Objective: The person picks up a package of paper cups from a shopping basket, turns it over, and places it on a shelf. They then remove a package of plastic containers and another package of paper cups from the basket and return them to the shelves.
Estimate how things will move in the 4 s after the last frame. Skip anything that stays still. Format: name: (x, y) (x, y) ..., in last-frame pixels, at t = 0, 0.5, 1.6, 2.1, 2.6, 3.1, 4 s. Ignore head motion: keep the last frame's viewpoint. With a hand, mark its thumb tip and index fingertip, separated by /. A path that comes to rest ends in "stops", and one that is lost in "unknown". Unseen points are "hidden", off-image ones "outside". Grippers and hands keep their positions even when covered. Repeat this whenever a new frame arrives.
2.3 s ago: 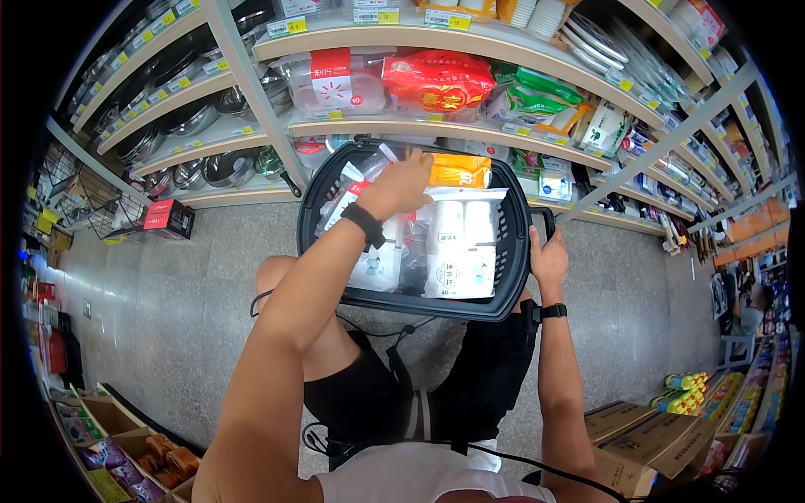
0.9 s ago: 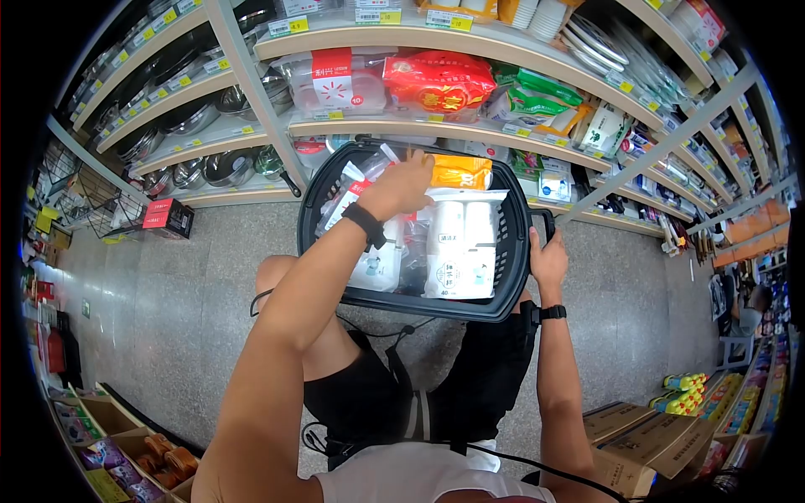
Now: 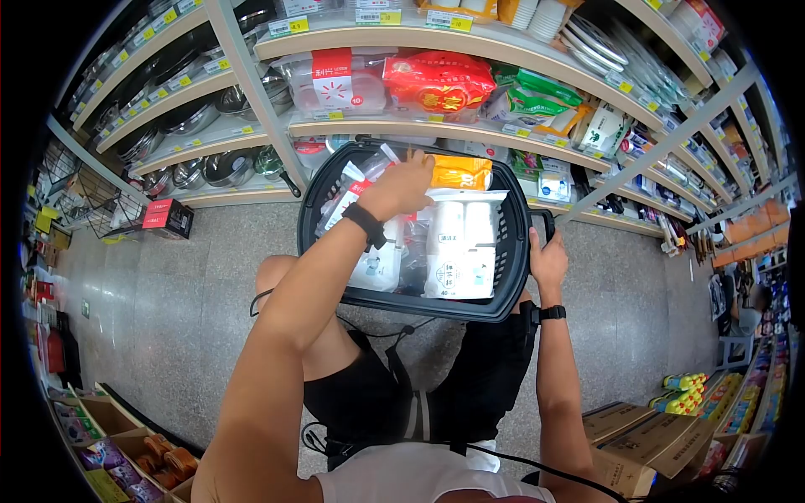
yellow pack of paper cups: (457, 174) (457, 174) (458, 180) (466, 181) (439, 165) (449, 194) (499, 201)
left hand: (429, 199)/(429, 157) (429, 199)/(430, 156) (425, 185)/(432, 161) (437, 170)/(440, 165) (407, 128)/(414, 123) (413, 150)/(424, 145) (488, 246)/(475, 197)

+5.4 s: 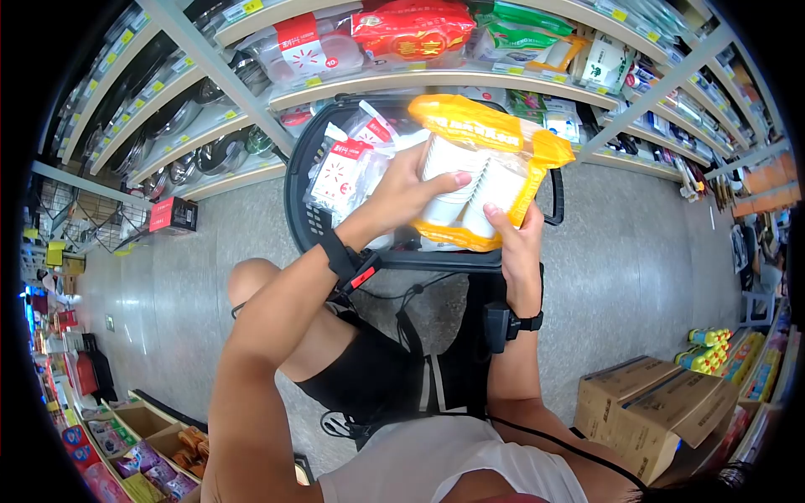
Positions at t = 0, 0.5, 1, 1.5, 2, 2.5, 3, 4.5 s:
yellow pack of paper cups: (482, 174) (484, 172) (473, 172) (477, 173) (479, 131) outside outside outside
left hand: (466, 175)/(465, 148) (472, 175)/(467, 143) (474, 176)/(461, 142) (474, 176)/(463, 146) (480, 155)/(466, 119) (415, 118)/(377, 69) (416, 133)/(394, 95) (386, 103)/(376, 96)
right hand: (482, 203)/(493, 179) (486, 199)/(496, 178) (462, 211)/(482, 180) (478, 195)/(490, 173) (469, 181)/(487, 154) outside outside outside

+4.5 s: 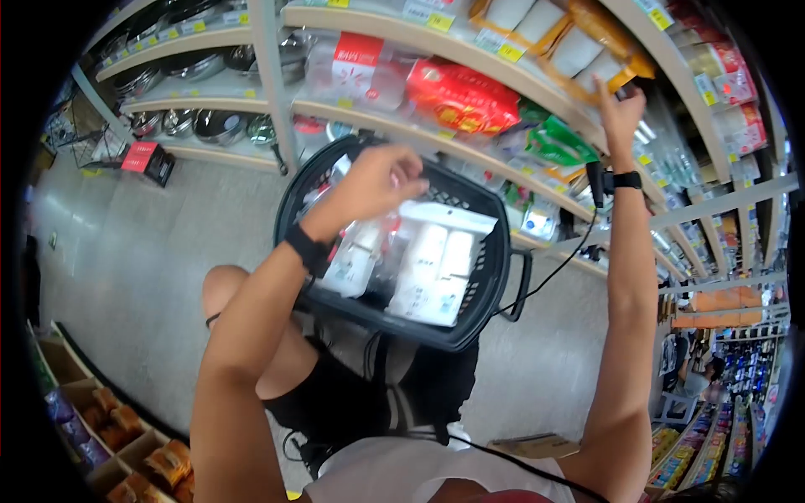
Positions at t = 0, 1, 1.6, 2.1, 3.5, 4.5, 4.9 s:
clear pack of plastic cups with red label: hidden (340, 214) (342, 218) (357, 199) outside outside hidden
left hand: (423, 184)/(415, 171) (324, 183)/(320, 178) (325, 190)/(323, 187) (340, 178)/(335, 163) (379, 139)/(373, 120) (392, 160)/(386, 142) (312, 98)/(313, 98)
right hand: (593, 75)/(626, 82) (352, 222)/(370, 187) (353, 229)/(368, 183) (363, 198)/(373, 179) outside outside (354, 96)/(355, 80)

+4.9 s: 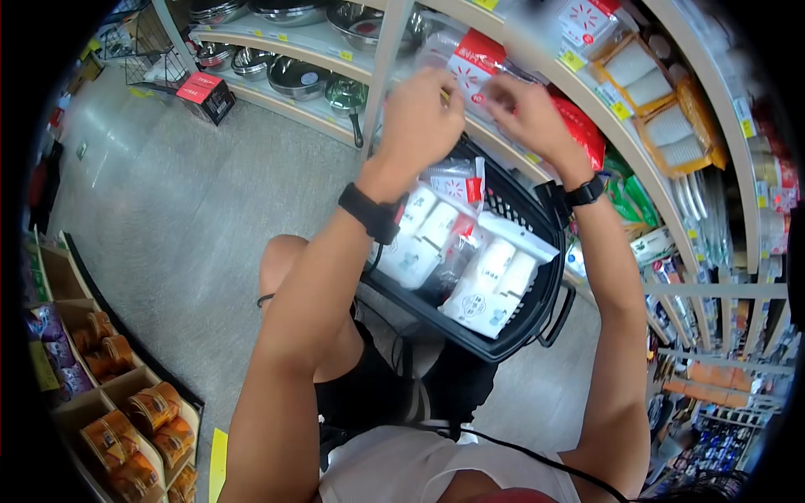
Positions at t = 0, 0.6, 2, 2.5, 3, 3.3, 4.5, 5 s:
clear pack of plastic cups with red label: (455, 184) (458, 169) (597, 20) (584, 26) (579, 22) hidden hidden (591, 29)
white pack of paper cups: (418, 239) (418, 239) (418, 239) (418, 239) (418, 239) (418, 239) (530, 194) (562, 197)
left hand: (459, 94)/(455, 92) (463, 97)/(457, 97) (509, 123)/(483, 96) (510, 129)/(486, 101) (507, 125)/(491, 106) (428, 49)/(436, 56) (513, 196)/(520, 156) (538, 198)/(540, 159)
right hand: (485, 103)/(487, 86) (463, 172)/(481, 166) (603, 35)/(613, 38) (582, 42)/(598, 40) (582, 40)/(600, 51) (532, 79)/(553, 75) (551, 185)/(565, 147) (569, 272)/(588, 265)

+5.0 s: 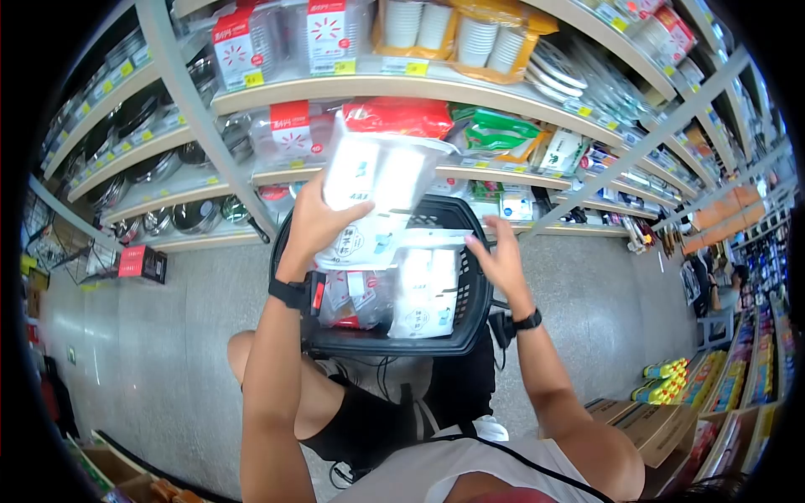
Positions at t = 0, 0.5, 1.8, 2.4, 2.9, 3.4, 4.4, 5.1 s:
white pack of paper cups: (375, 195) (446, 249) (449, 275) stops
left hand: (371, 206)/(358, 172) (438, 251)/(432, 232) (445, 283)/(442, 274) (446, 282)/(442, 271) unknown
right hand: (468, 237)/(487, 217) (461, 288)/(473, 259) (455, 290)/(455, 281) stops

